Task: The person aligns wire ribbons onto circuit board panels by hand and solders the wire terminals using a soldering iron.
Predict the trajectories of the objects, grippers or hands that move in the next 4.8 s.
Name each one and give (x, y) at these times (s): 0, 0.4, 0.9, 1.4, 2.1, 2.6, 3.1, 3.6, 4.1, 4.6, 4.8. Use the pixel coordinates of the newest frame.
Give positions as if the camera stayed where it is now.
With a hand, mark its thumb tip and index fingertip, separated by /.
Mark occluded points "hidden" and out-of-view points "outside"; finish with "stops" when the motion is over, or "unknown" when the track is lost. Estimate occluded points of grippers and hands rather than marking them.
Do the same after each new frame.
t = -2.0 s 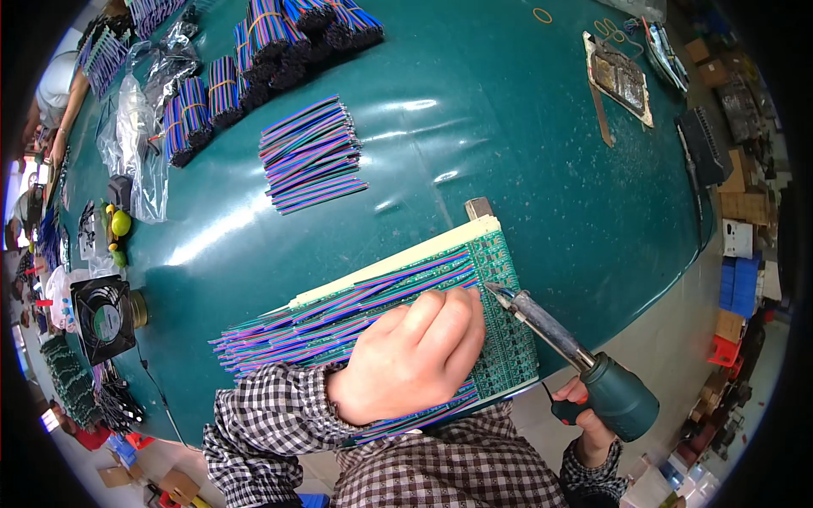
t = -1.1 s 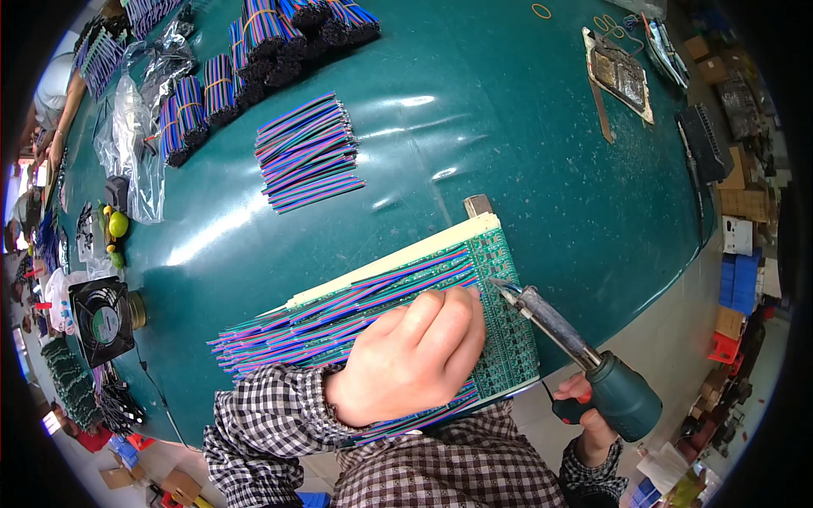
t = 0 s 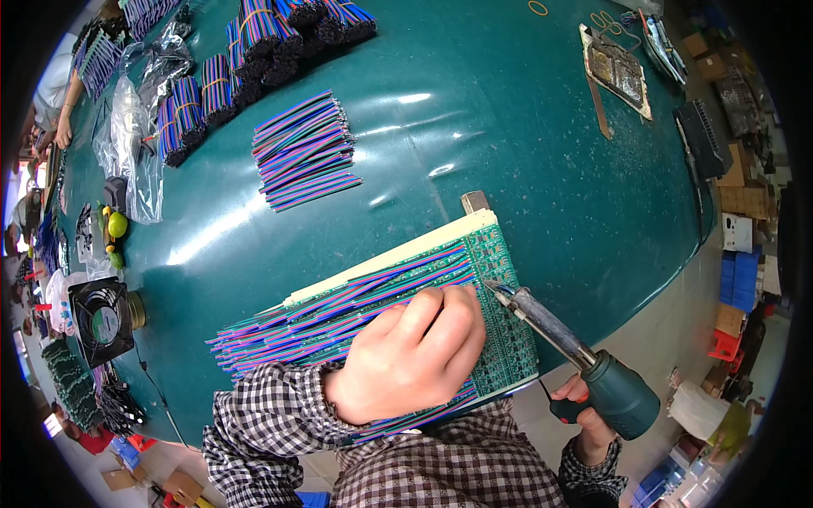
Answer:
green soldering gun: (602, 375) (598, 374) (603, 374) (600, 375) (605, 377) (600, 377) (598, 377) (614, 371) (652, 314) (639, 313) (639, 319)
multicolored wire ribbon: (319, 196) (319, 196) (319, 196) (319, 196) (319, 196) (319, 196) (319, 196) (319, 196) (325, 203) (330, 209) (317, 207)
right hand: (573, 417)/(570, 389) (563, 419)/(568, 385) (569, 418)/(570, 378) (564, 420)/(569, 387) (571, 419)/(579, 370) (566, 419)/(567, 389) (562, 421)/(567, 385) (593, 411)/(580, 379) (643, 353)/(623, 308) (631, 352)/(612, 307) (630, 360)/(610, 316)

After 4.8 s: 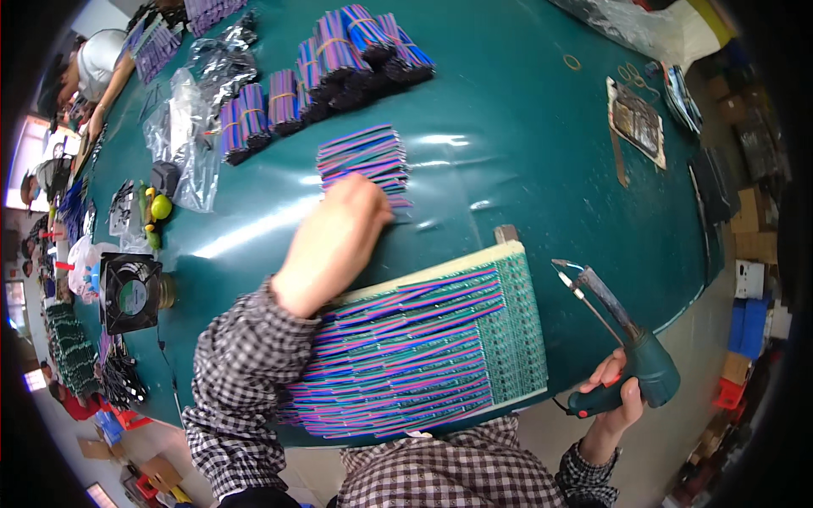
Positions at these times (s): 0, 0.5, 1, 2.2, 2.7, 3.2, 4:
green soldering gun: (640, 348) (644, 366) (619, 393) (604, 399) stops
left hand: (381, 216)/(377, 210) (474, 345)/(501, 314) stops
right hand: (630, 383)/(614, 345) (632, 403)/(614, 363) (603, 428)/(592, 393) (564, 438)/(575, 405) stops

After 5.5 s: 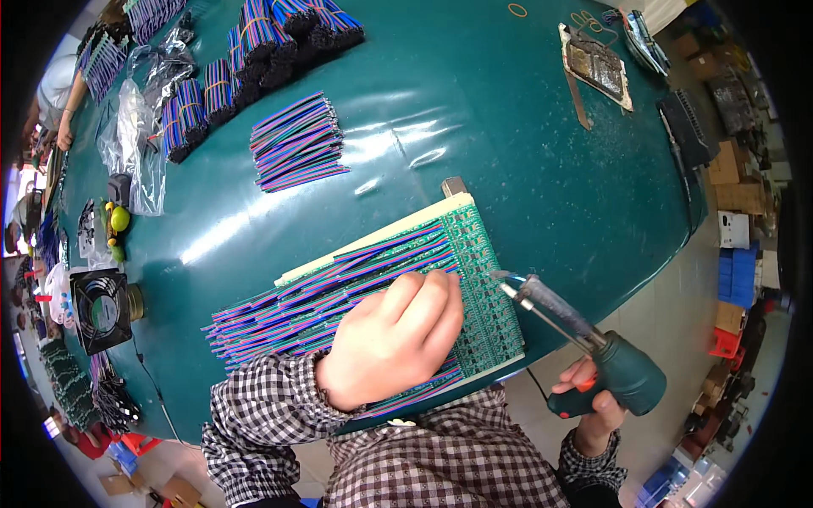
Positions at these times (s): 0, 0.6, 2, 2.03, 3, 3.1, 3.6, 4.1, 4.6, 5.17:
green soldering gun: (611, 354) (592, 362) (590, 367) (590, 367) (591, 371) (594, 371) (590, 371) (592, 372) (622, 323) (632, 295)
multicolored wire ribbon: (307, 182) (307, 182) (307, 182) (307, 182) (307, 182) (307, 182) (307, 182) (307, 182) (307, 182) (319, 196)
left hand: (429, 320)/(451, 280) (435, 321)/(450, 284) (435, 316)/(454, 283) (436, 317)/(455, 283) (434, 313)/(452, 283) (434, 311)/(452, 281) (431, 312)/(450, 279) (431, 314)/(450, 279) (426, 329)/(450, 285) (335, 194)/(327, 186)
right hand: (603, 396)/(582, 350) (558, 409)/(576, 351) (556, 413)/(565, 368) (556, 413)/(565, 368) (553, 419)/(560, 375) (559, 415)/(560, 377) (557, 416)/(557, 384) (554, 416)/(557, 386) (620, 368)/(595, 325) (637, 329)/(602, 294)

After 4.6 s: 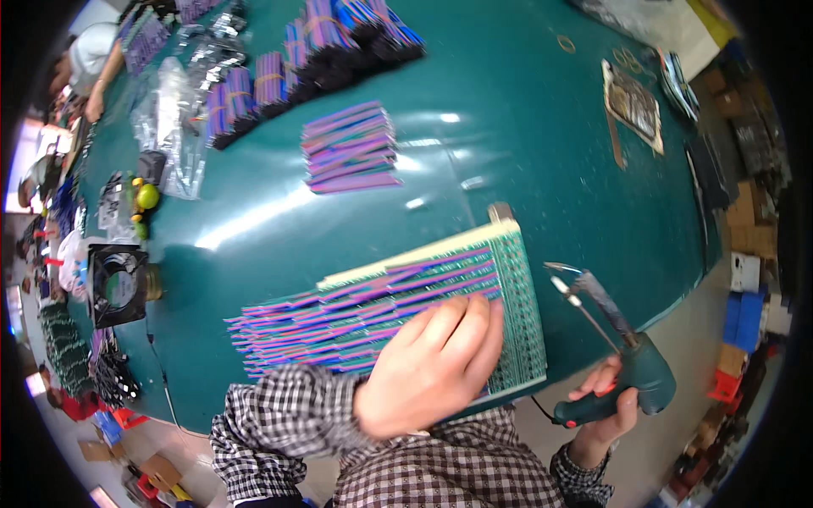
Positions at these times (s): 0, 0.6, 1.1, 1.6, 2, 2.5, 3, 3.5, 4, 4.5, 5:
green soldering gun: (635, 354) (647, 329) (642, 332) (641, 338) (640, 340) (639, 343) (643, 363) (610, 393) (600, 398) stops
multicolored wire ribbon: (358, 188) (364, 205) (363, 200) (358, 195) (360, 198) (328, 208) hidden hidden hidden hidden hidden
left hand: (461, 345)/(490, 305) (380, 204)/(374, 196) (371, 196)/(366, 187) (366, 199)/(372, 180) (363, 205)/(373, 187) (360, 210)/(372, 191) (473, 344)/(498, 312) stops
right hand: (630, 396)/(610, 354) (648, 360)/(619, 326) (642, 366)/(614, 335) (640, 371)/(615, 338) (640, 372)/(615, 339) (639, 375)/(613, 341) (635, 401)/(612, 361) (596, 429)/(581, 399) (565, 435)/(573, 399) (561, 439)/(574, 401) (558, 443)/(574, 404)

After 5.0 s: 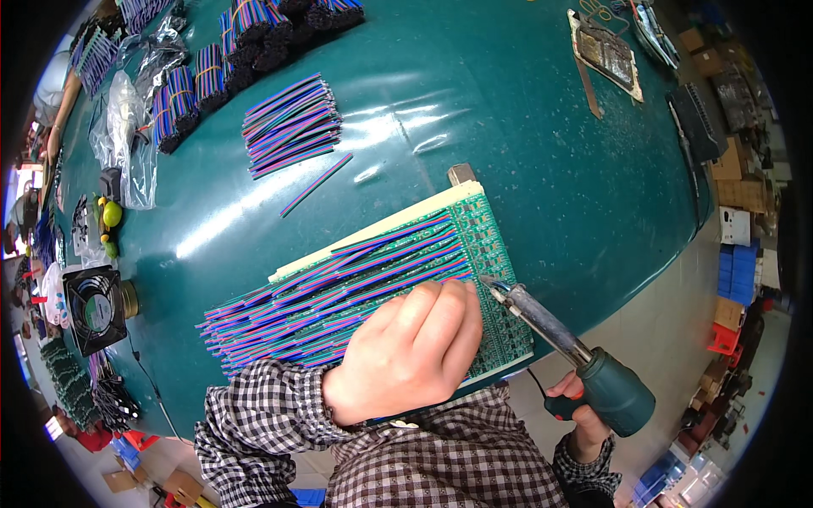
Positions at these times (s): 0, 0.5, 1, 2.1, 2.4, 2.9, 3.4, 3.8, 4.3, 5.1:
green soldering gun: (598, 371) (599, 370) (599, 372) (600, 374) (599, 375) (594, 374) (599, 377) (596, 379) (599, 378) (641, 304)
left hand: (446, 318)/(467, 282) (446, 318)/(466, 285) (446, 318)/(465, 285) (444, 317)/(464, 286) (444, 316)/(462, 287) (446, 316)/(463, 287) (443, 317)/(463, 287) (443, 317)/(463, 288) (443, 320)/(463, 290) (328, 194)/(328, 177)
right hand: (554, 421)/(568, 375) (558, 418)/(575, 364) (567, 416)/(567, 375) (563, 420)/(566, 377) (568, 418)/(566, 378) (562, 416)/(559, 389) (569, 419)/(562, 385) (561, 420)/(561, 388) (559, 423)/(564, 389) (639, 344)/(611, 301)

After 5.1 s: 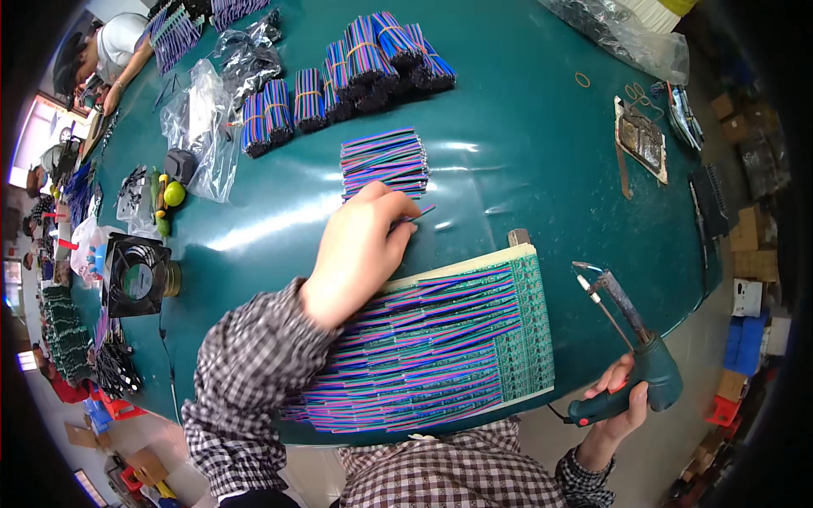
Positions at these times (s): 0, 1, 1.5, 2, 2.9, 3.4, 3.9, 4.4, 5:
green soldering gun: (647, 356) (631, 391) (603, 416) (600, 415) (600, 419) stops
multicolored wire ribbon: (401, 224) hidden hidden hidden (481, 329) stops
left hand: (409, 231)/(412, 217) (489, 362)/(513, 334) stops
right hand: (642, 388)/(622, 354) (621, 428)/(601, 394) (575, 450)/(587, 409) (567, 448)/(570, 427) (569, 452)/(569, 428) (585, 449)/(570, 429) (573, 449)/(570, 431) (571, 455)/(568, 433) (590, 450)/(577, 418)

